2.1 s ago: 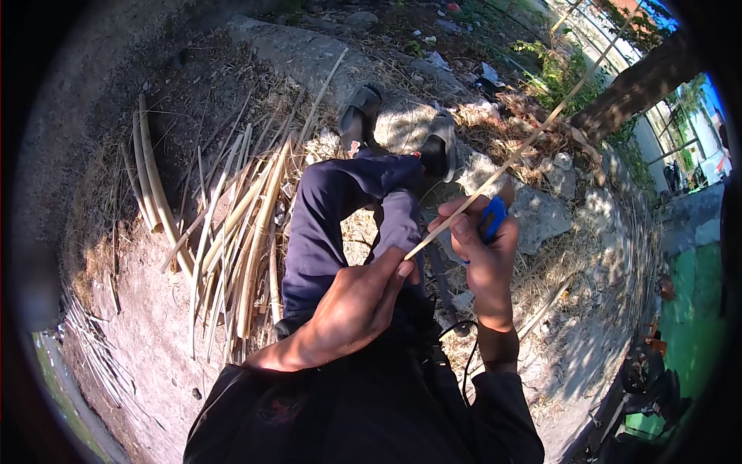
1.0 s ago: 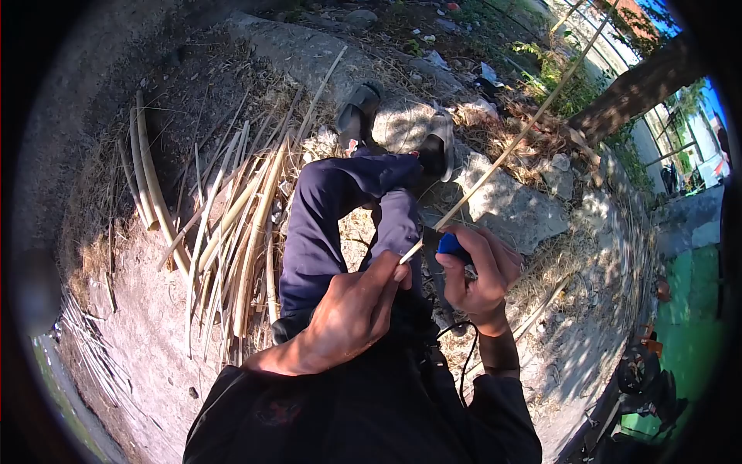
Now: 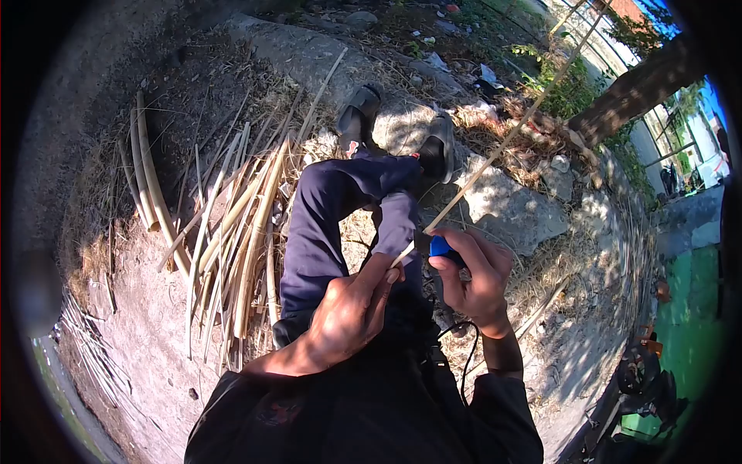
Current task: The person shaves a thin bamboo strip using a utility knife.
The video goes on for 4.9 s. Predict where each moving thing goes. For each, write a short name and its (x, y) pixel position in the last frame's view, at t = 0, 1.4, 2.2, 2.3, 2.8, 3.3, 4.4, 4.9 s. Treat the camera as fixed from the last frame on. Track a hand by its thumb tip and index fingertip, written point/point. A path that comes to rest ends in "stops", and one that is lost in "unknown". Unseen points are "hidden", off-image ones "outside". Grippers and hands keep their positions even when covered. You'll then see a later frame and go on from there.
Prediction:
thin bamboo strip: (496, 153) (411, 120) (490, 146) (488, 142) (490, 128) (423, 110) (477, 141) (496, 164)
blue utility knife: (442, 247) hidden (425, 254) (424, 251) (429, 237) (535, 163) (421, 250) (535, 162)
left hand: (391, 270)/(399, 272) (344, 235)/(355, 249) (389, 273)/(392, 267) (389, 270)/(393, 263) (385, 259)/(394, 246) (350, 241)/(356, 253) (388, 260)/(394, 278) (383, 279)/(387, 299)
right hand: (426, 255)/(436, 231) (501, 185)/(493, 186) (408, 264)/(421, 235) (408, 259)/(422, 230) (416, 243)/(430, 217) (532, 167)/(524, 161) (409, 261)/(425, 233) (527, 171)/(534, 167)

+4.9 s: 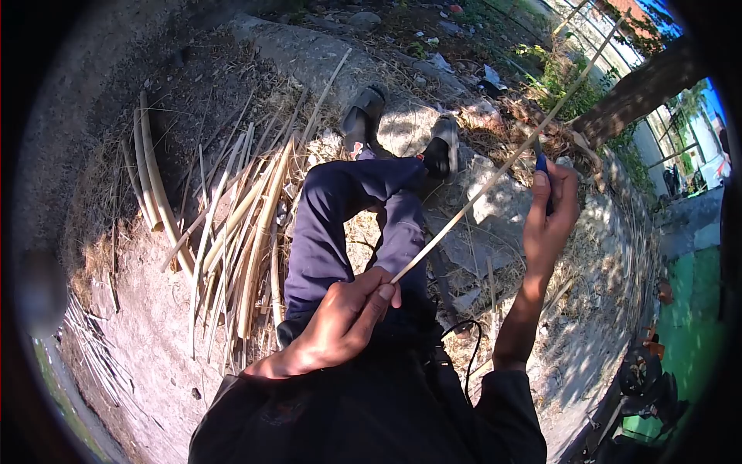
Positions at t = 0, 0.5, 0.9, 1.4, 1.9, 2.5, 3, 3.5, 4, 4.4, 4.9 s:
thin bamboo strip: (503, 169) (494, 155) (512, 164) (510, 161) (494, 172) (483, 153) (482, 145) (495, 173) (494, 166) (502, 173) (504, 160)
blue utility knife: (541, 167) (444, 262) (438, 264) (447, 252) (560, 182) (434, 251) (430, 243) (529, 163) (493, 208) (494, 211) (448, 261)
left hand: (390, 283)/(395, 302) (399, 276)/(405, 282) (405, 279)/(411, 274) (407, 272)/(405, 265) (387, 287)/(387, 287) (389, 274)/(400, 285) (388, 270)/(392, 272) (372, 291)/(375, 286) (386, 280)/(391, 293) (399, 267)/(395, 257) (405, 257)/(408, 264)
right hand: (533, 176)/(540, 171) (434, 273)/(445, 249) (427, 275)/(442, 249) (436, 258)/(451, 233) (548, 186)/(555, 183) (424, 260)/(437, 241) (424, 253)/(435, 231) (524, 173)/(531, 167) (460, 209)/(455, 193) (457, 212)/(456, 204) (438, 274)/(452, 249)

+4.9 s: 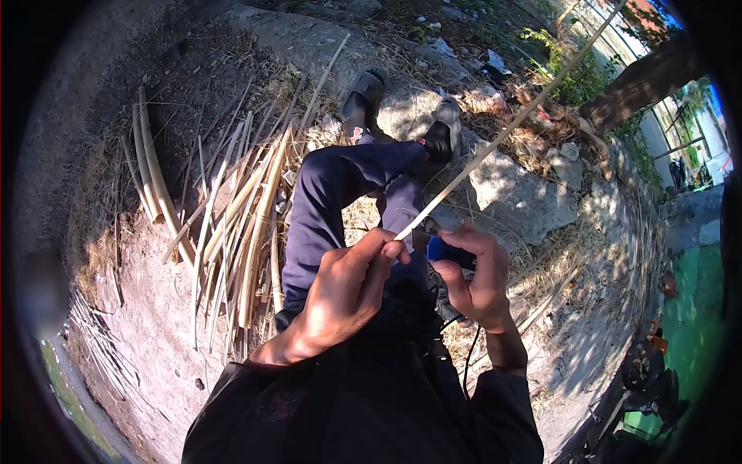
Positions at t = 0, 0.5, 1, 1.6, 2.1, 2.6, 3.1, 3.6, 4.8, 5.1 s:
thin bamboo strip: (501, 138) (501, 146) (509, 145) (473, 140) (462, 141) (458, 120) (474, 120) (481, 115) (465, 108) (469, 112)
blue utility knife: (439, 249) (421, 254) (463, 229) (485, 173) (544, 135) (433, 219) (402, 224) (412, 211) (400, 201) (401, 202)
left hand: (393, 244)/(396, 252) (390, 251)/(401, 262) (385, 265)/(390, 273) (358, 267)/(361, 274) (343, 263)/(347, 265) (362, 233)/(365, 237) (376, 230)/(374, 224) (384, 220)/(386, 219) (376, 208)/(374, 201) (374, 214)/(373, 205)
right hand: (429, 263)/(444, 236) (411, 268)/(425, 240) (447, 234)/(468, 219) (478, 178)/(490, 165) (544, 139)/(543, 140) (423, 227)/(438, 209) (398, 236)/(409, 214) (409, 222)/(418, 198) (394, 213)/(403, 195) (396, 210)/(405, 195)

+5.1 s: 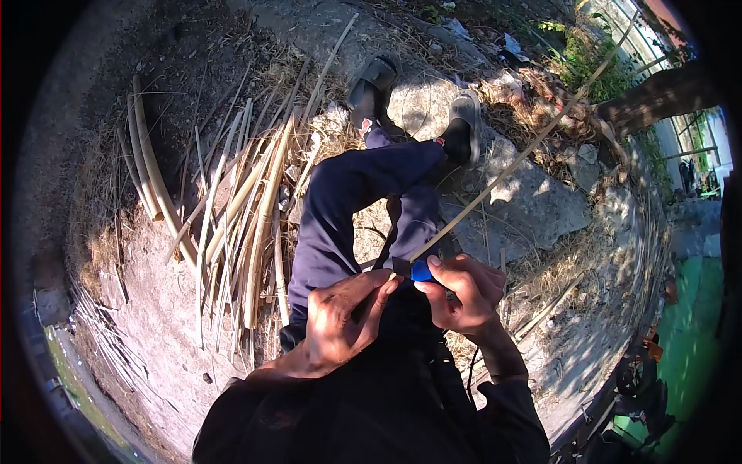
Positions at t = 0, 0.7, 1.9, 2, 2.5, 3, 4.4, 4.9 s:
thin bamboo strip: (515, 164) (505, 180) (488, 232) (487, 235) (496, 213) (512, 228) (463, 215) (455, 200)
blue utility knife: (422, 270) (434, 266) (522, 227) (526, 228) (472, 277) (439, 293) (503, 204) (537, 139)
left hand: (391, 284)/(390, 273) (381, 288)/(384, 276) (383, 294)/(382, 279) (388, 293)/(387, 274) (399, 289)/(394, 286) (407, 307)/(405, 301) (368, 312)/(363, 312) (338, 308)/(340, 314)
right hand: (416, 277)/(428, 265) (417, 276)/(433, 264) (478, 228)/(481, 215) (484, 228)/(486, 217) (467, 294)/(468, 254) (428, 302)/(444, 273) (500, 206)/(509, 190) (536, 140)/(536, 135)

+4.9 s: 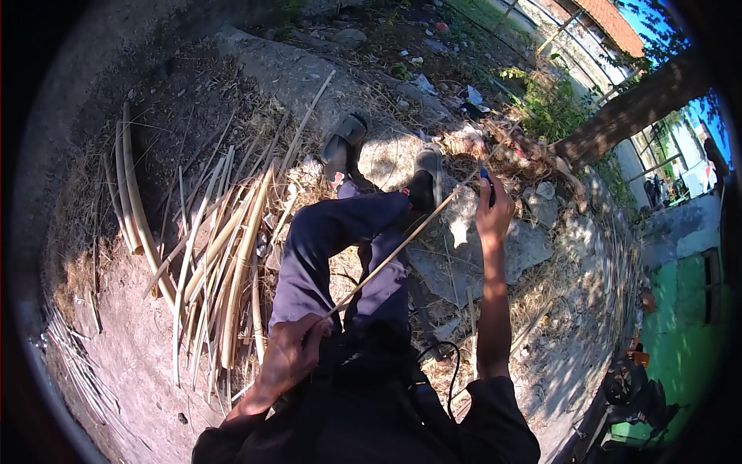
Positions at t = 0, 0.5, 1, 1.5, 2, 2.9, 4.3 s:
thin bamboo strip: (417, 231) (417, 238) (436, 235) (430, 258) (424, 266) (438, 248) (465, 258)
blue utility knife: (486, 180) (484, 225) (484, 227) (493, 232) (514, 241) (465, 271) (454, 282)
left hand: (324, 323)/(326, 329) (333, 305)/(333, 305) (339, 307)/(338, 311) (341, 313)/(338, 311) (338, 306)/(334, 292) (350, 305)/(350, 300) (356, 321)/(361, 325)
right hand: (485, 181)/(485, 176) (484, 217)/(471, 212) (472, 222)/(467, 211) (482, 230)/(480, 217) (505, 237)/(507, 221) (457, 283)/(461, 263) (440, 283)/(453, 265)

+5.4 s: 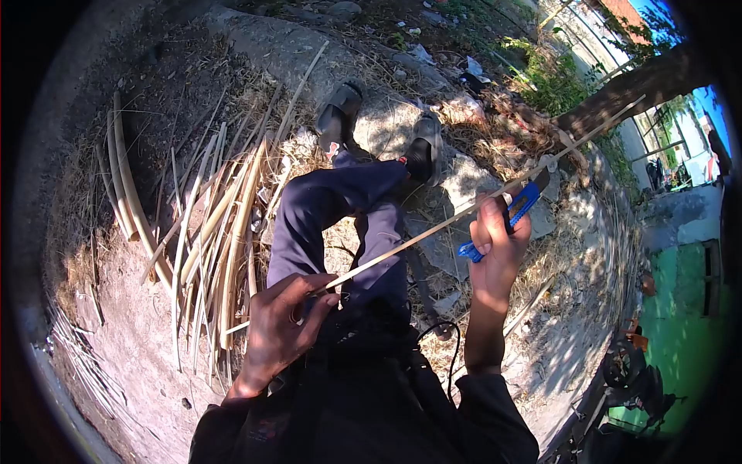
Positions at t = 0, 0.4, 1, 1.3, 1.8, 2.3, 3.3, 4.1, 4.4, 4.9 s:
thin bamboo strip: (450, 222) (441, 228) (450, 227) (455, 230) (471, 215) (477, 220) (476, 219) (465, 214) (468, 216) (470, 209)
blue utility knife: (519, 205) (517, 211) (525, 217) (541, 218) (429, 276) (415, 283) (413, 290) (421, 286) (408, 289) (414, 286)
left hand: (329, 298)/(326, 283) (356, 283)/(355, 268) (360, 286)/(357, 271) (353, 284)/(352, 273) (372, 284)/(370, 278) (382, 292)/(379, 284) (378, 297)/(383, 293) (370, 286)/(374, 280) (376, 295)/(377, 288) (379, 294)/(379, 283)
right hand: (481, 202)/(499, 188) (481, 208)/(502, 195) (489, 212)/(510, 201) (514, 206)/(532, 200) (409, 285)/(423, 252) (392, 291)/(408, 261) (400, 293)/(411, 267) (399, 292)/(411, 264) (390, 298)/(404, 270) (399, 290)/(412, 262)

